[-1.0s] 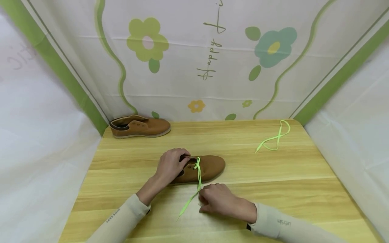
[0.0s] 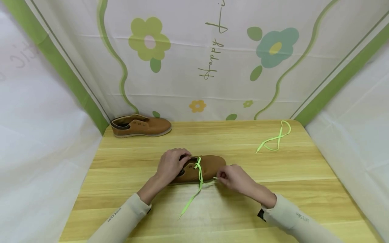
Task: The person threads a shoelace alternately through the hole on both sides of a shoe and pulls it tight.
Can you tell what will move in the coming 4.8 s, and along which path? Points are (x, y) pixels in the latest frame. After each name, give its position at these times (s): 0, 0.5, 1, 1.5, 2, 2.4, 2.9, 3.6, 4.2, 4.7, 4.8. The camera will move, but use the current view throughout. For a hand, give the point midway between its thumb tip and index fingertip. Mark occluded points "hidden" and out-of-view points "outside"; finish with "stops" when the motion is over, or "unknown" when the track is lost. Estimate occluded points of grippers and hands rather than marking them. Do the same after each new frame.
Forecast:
right hand: (219, 181) (215, 159) (205, 155) (198, 154) (195, 157) (194, 158) (194, 156) (191, 158) (196, 157) (207, 163) (209, 164)

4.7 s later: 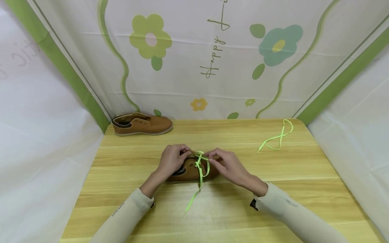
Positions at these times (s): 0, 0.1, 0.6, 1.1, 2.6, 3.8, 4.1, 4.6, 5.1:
neon green shoelace: (200, 166) (200, 165) (201, 163) (200, 163) (200, 164) (200, 164) (200, 165) (200, 169) (203, 176)
left hand: (191, 154) (191, 154) (192, 155) (192, 157) (188, 159) (188, 172) stops
right hand: (208, 162) (210, 163) (217, 159) (223, 159) (218, 159) (202, 160) (199, 160) (195, 163) (195, 165)

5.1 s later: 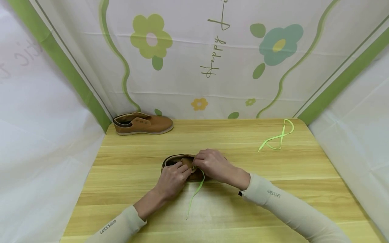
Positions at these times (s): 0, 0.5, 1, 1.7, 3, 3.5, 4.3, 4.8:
neon green shoelace: (203, 175) (202, 181) (201, 182) (197, 165) (200, 163) (200, 164) (199, 168) (199, 165)
left hand: (189, 173) (189, 173) (189, 171) (189, 171) (189, 170) (189, 170) (186, 157) (189, 158)
right hand: (195, 164) (195, 167) (193, 169) (199, 170) (241, 160) (239, 161) (210, 179) (190, 195)

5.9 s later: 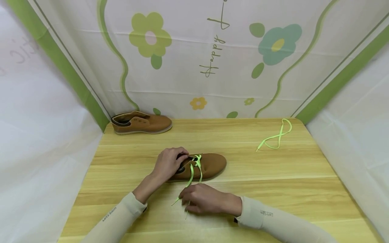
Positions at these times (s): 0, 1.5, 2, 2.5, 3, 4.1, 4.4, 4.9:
right hand: (184, 209) (192, 183) (195, 165) (194, 162) (193, 159) (192, 150) (201, 143) (220, 142)

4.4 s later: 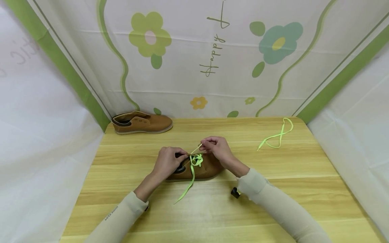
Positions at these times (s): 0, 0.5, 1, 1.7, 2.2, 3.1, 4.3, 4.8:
brown leather shoe: (195, 167) (195, 167) (195, 168) (196, 167) (196, 167) (196, 166) (218, 129) (222, 123)
neon green shoelace: (196, 159) (197, 159) (197, 159) (198, 159) (198, 159) (198, 158) (222, 121) (225, 116)
left hand: (187, 156) (187, 157) (187, 156) (188, 157) (181, 155) (172, 171) (199, 127) (205, 120)
right hand: (201, 143) (221, 141) (233, 142) (230, 159) (223, 159) (218, 164) (238, 128) (241, 123)

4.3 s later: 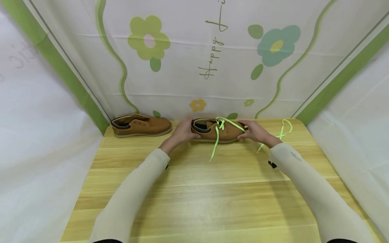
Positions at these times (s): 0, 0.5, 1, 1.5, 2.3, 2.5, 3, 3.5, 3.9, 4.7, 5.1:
brown leather shoe: (142, 126) (142, 126) (142, 126) (142, 126) (142, 126) (142, 126) (142, 126) (142, 126) (141, 126) (144, 128) (150, 132)
left hand: (198, 130) (204, 122) (204, 121) (198, 124) (161, 118) (147, 117) (118, 119) (109, 125) (116, 128) (117, 128) (125, 131)
right hand: (238, 130) (241, 125) (241, 124) (241, 124) (209, 118) (196, 123) (172, 128) (169, 124) (167, 125) (167, 128) (174, 132)

